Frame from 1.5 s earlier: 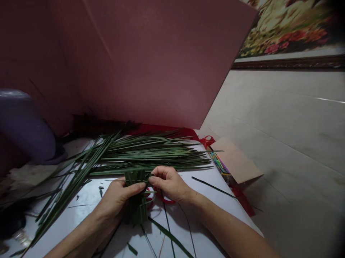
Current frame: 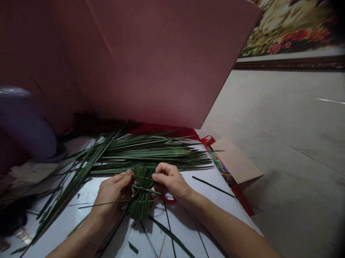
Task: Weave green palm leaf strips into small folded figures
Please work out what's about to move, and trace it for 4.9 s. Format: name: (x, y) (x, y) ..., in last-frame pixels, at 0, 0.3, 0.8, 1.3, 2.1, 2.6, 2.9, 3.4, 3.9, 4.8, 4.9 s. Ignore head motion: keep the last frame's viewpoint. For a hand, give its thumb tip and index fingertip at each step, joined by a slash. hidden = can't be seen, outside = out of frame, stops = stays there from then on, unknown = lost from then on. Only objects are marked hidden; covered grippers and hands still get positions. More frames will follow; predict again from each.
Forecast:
woven green palm leaf figure: (142, 192) (142, 192) (142, 190) (142, 189) (139, 186) (148, 168) (149, 167) (143, 164) (137, 162) (146, 169) (146, 169)
right hand: (153, 176)/(158, 178) (153, 177)/(159, 178) (153, 175)/(158, 177) (153, 173)/(158, 176) (152, 177)/(154, 180) (160, 165)/(161, 168) (161, 164)/(162, 167) (164, 170)/(161, 168) (151, 172)/(154, 172) (156, 169)/(157, 174) (156, 169)/(156, 175)

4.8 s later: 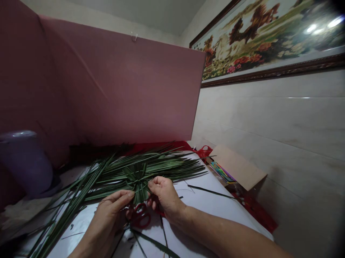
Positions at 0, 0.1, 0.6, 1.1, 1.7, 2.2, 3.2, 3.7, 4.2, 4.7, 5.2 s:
woven green palm leaf figure: (138, 182) (138, 182) (139, 183) (143, 181) (144, 181) (146, 180) (138, 213) (140, 212) (142, 214) stops
left hand: (137, 193)/(136, 198) (137, 193)/(136, 197) (141, 194)/(141, 199) (141, 194)/(137, 207) (137, 193)/(131, 206) (132, 188)/(128, 186) (136, 204)/(137, 200) (140, 208)/(139, 205) (142, 208)/(139, 199) (141, 205)/(136, 198) (141, 208)/(140, 194)
right hand: (147, 180)/(150, 187) (147, 179)/(149, 188) (141, 188)/(142, 189) (144, 190)/(143, 189) (145, 188)/(145, 189) (147, 188)/(146, 186) (144, 188)/(144, 191) (142, 190)/(145, 193) (141, 192)/(145, 199) (143, 199)/(143, 199) (143, 201)/(143, 201)

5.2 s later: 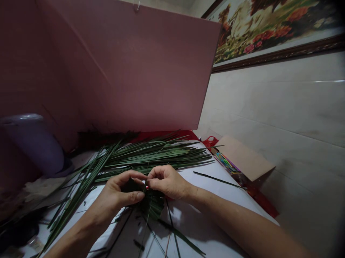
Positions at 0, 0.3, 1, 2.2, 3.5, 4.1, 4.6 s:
woven green palm leaf figure: (147, 198) (146, 197) (130, 176) (127, 176) (133, 179) (130, 175) (133, 177)
left hand: (147, 191)/(145, 178) (147, 188)/(144, 175) (134, 175)/(132, 169) (131, 174)/(129, 170) (130, 172)/(131, 174) (124, 169)/(123, 171) (130, 172)/(127, 174)
right hand: (149, 185)/(149, 185) (148, 184)/(149, 185) (138, 183)/(149, 187) (139, 187)/(150, 186) (147, 179)/(153, 181) (153, 165)/(153, 174) (145, 179)/(145, 179)

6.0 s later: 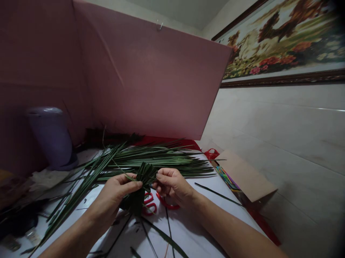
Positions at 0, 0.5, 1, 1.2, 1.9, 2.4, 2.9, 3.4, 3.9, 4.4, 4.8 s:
woven green palm leaf figure: (140, 188) (145, 186) (160, 186) (158, 207) (151, 197) (151, 196) (150, 202) stops
left hand: (145, 181)/(141, 180) (147, 177)/(145, 187) (115, 160)/(115, 165) (135, 164)/(135, 167) (156, 175)/(149, 178) (151, 179)/(147, 180) (149, 181)/(145, 186) (151, 183)/(147, 189) (151, 183)/(150, 189) (153, 186)/(151, 186) (152, 186)/(150, 184)
right hand: (158, 174)/(158, 181) (159, 172)/(162, 174) (168, 168)/(169, 167) (164, 179)/(163, 178) (157, 179)/(156, 178) (155, 183)/(153, 187) (152, 186)/(152, 191) (152, 182)/(154, 187) stops

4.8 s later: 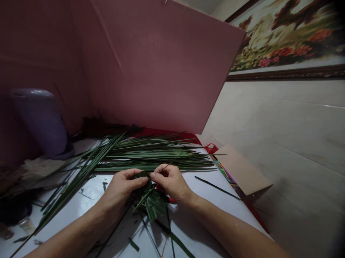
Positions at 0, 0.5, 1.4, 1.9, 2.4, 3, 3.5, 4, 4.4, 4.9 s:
woven green palm leaf figure: (149, 195) (149, 195) (147, 192) (149, 185) (151, 184) (152, 188) (152, 189) (153, 191) (152, 190) (148, 190)
left hand: (151, 178)/(149, 176) (151, 179)/(147, 170) (149, 177)/(143, 168) (151, 178)/(148, 181) (146, 171)/(141, 182) (148, 175)/(141, 176) (149, 176)/(143, 175) (150, 177)/(146, 175) (149, 175)/(143, 175) (147, 174)/(139, 174)
right hand: (151, 173)/(155, 178) (147, 177)/(151, 179) (149, 181)/(149, 183) (152, 173)/(154, 172) (155, 169)/(157, 173) (151, 176)/(153, 176) (151, 177)/(152, 178) stops

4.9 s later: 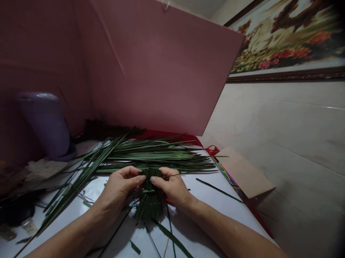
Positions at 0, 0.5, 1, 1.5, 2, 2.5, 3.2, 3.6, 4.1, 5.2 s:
woven green palm leaf figure: (149, 192) (150, 193) (149, 193) (149, 194) (147, 199) (147, 201) (148, 201) (148, 201) (152, 203) (154, 204)
left hand: (148, 176)/(140, 176) (150, 177)/(148, 173) (150, 177)/(149, 177) (150, 177)/(147, 175) (150, 178)/(147, 181) (150, 177)/(147, 182) (150, 177)/(145, 173) (149, 179)/(148, 177) (154, 183)/(151, 184) (152, 181)/(149, 187)

